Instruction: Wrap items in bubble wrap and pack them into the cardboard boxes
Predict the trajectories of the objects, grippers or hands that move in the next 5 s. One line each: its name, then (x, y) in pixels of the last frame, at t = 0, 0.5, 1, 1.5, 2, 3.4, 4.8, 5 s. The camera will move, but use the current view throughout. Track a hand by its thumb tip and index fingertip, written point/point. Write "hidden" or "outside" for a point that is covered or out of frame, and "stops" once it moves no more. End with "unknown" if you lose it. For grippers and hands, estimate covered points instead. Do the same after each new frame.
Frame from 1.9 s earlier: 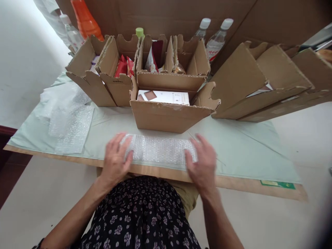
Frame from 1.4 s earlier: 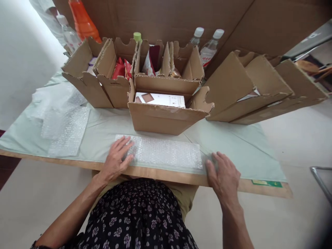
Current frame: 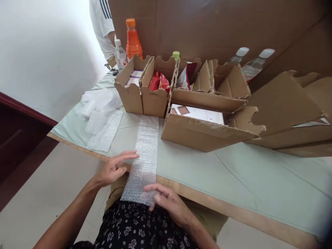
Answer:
long bubble wrap strip: (145, 158) (145, 144) (145, 144) (143, 143) (144, 144) (209, 150) (238, 124) (284, 143)
cardboard box with white carton: (206, 124) (206, 124) (206, 124) (206, 124) (206, 124) (206, 124) (209, 126) (252, 141)
left hand: (125, 165)/(137, 156) (133, 157)/(133, 146) (136, 167)/(140, 162) (138, 163)/(139, 155) (138, 157)/(140, 149) (159, 161)/(157, 150) (186, 141)/(177, 119) (207, 161)/(197, 132)
right hand: (153, 193)/(143, 189) (153, 169)/(154, 153) (150, 165)/(146, 164) (150, 161)/(146, 160) (151, 160)/(147, 156) (223, 161)/(224, 150) (234, 154)/(239, 133) (262, 167)/(280, 141)

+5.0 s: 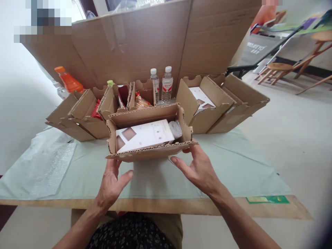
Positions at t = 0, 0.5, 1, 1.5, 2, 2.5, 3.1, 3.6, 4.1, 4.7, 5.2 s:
long bubble wrap strip: (175, 129) (177, 139) (211, 161) (194, 160) hidden hidden hidden hidden hidden hidden hidden
cardboard box with white carton: (148, 137) (148, 148) (188, 153) (193, 141) (177, 125) (175, 109) (161, 97) stops
cardboard box with red and clear snack bag: (143, 95) (143, 95) (143, 95) (143, 95) (143, 95) (143, 95) (143, 95) (141, 121) (176, 177) (147, 127) (147, 127)
medium bubble wrap sheet: (52, 172) (52, 172) (52, 172) (52, 172) (52, 172) (52, 172) (52, 172) (52, 172) (52, 172) (52, 172) (63, 158)
left hand: (128, 165)/(117, 142) (135, 176)/(119, 152) (153, 159)/(148, 145) (173, 153)/(162, 135) (164, 151)/(164, 142) (163, 132)/(163, 128) (137, 170)/(141, 163) (125, 165)/(126, 155) (136, 180)/(135, 163) (114, 163)/(115, 152) (66, 171)/(71, 172)
right hand: (166, 153)/(172, 129) (182, 167)/(184, 144) (206, 191)/(220, 172) (202, 165)/(203, 153) (187, 149)/(190, 151) (186, 143)/(181, 136) (164, 136)/(158, 129) (150, 136)/(150, 137) (206, 219)/(206, 197) (166, 165)/(170, 158) (164, 174)/(166, 169)

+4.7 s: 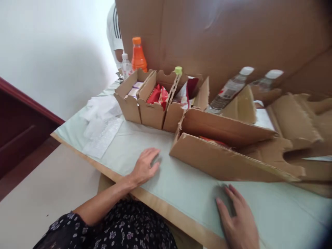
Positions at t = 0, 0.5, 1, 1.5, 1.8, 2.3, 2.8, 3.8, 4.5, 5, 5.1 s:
medium bubble wrap sheet: (104, 138) (114, 133) (168, 188) (189, 180) (182, 182) (183, 179) (165, 185) (153, 165) (153, 163) (152, 166) (152, 169)
left hand: (156, 161)/(160, 150) (113, 146)/(115, 148) (151, 189)/(161, 195) (161, 177)/(169, 177) (167, 181)/(177, 173) (157, 178)/(162, 170) (147, 161)/(151, 163) (136, 189)/(143, 187) (142, 170)/(144, 161) (139, 182)/(144, 178) (139, 179)/(143, 177)
right hand: (218, 196)/(220, 187) (213, 206)/(212, 198) (194, 198)/(201, 181) (211, 201)/(214, 189) (180, 188)/(176, 175) (215, 210)/(216, 201) (180, 221)/(179, 214) (155, 196)/(152, 188) (160, 181)/(160, 167) (154, 182)/(149, 180) (155, 182)/(150, 179)

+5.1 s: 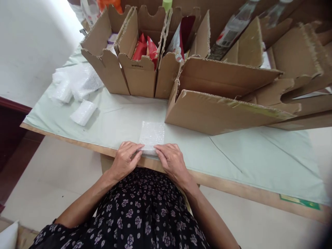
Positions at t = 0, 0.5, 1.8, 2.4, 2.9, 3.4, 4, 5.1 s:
cardboard box with red and clear snack bag: (227, 98) (227, 98) (227, 98) (227, 98) (227, 98) (227, 98) (178, 105) (205, 100)
medium bubble wrap sheet: (152, 139) (152, 143) outside (188, 93) (185, 94) (188, 90) (143, 96) (173, 112)
left hand: (141, 150)/(145, 147) (144, 152)/(145, 143) (158, 141)/(162, 134) (156, 137)/(163, 135) (156, 137)/(164, 135) (163, 131)/(161, 109) (153, 144)/(139, 116) (189, 163)/(188, 136)
right hand: (157, 150)/(152, 148) (158, 151)/(152, 147) outside (200, 95)/(199, 99) (195, 93)/(190, 101) unknown

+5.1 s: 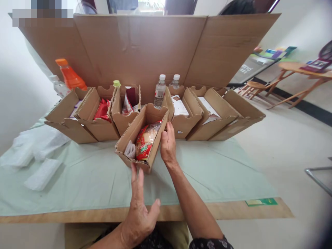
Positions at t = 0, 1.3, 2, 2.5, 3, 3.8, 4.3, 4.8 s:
cardboard box with red and clear snack bag: (144, 138) (155, 111) (147, 107) stops
cardboard box with maroon and white pouch: (126, 106) (126, 106) (121, 129) (153, 173) (163, 140) stops
small bubble wrap sheet: (43, 174) (43, 174) (43, 174) (43, 174) (43, 174) (83, 171) (131, 186) (135, 189)
left hand: (153, 197)/(140, 170) (120, 182)/(122, 172) (111, 180)/(103, 167) (116, 194)/(104, 172) (138, 166)/(132, 146) (85, 183)/(82, 174) (114, 200)/(119, 183) (122, 194)/(123, 184)
right hand: (163, 131)/(165, 120) (153, 142)/(154, 137) (137, 147)/(135, 148) (202, 204)/(207, 168) (177, 158)/(178, 153) (160, 182)/(159, 175) (137, 184)/(144, 168) (147, 186)/(151, 188)

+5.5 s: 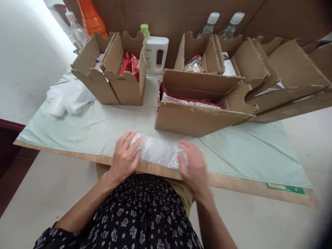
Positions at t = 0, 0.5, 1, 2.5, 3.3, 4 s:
small bubble wrap sheet: (158, 151) (159, 152) (158, 152) (143, 135) (144, 132) (141, 136)
left hand: (138, 149)/(141, 139) (139, 150)/(140, 140) (132, 146)/(129, 143) (133, 156)/(138, 151) (134, 145)/(138, 141) (136, 137)/(136, 133)
right hand: (179, 154)/(175, 145) (205, 165)/(204, 157) (183, 157)/(184, 155) (148, 162)/(145, 149) (149, 145)/(146, 144) (146, 146)/(144, 139)

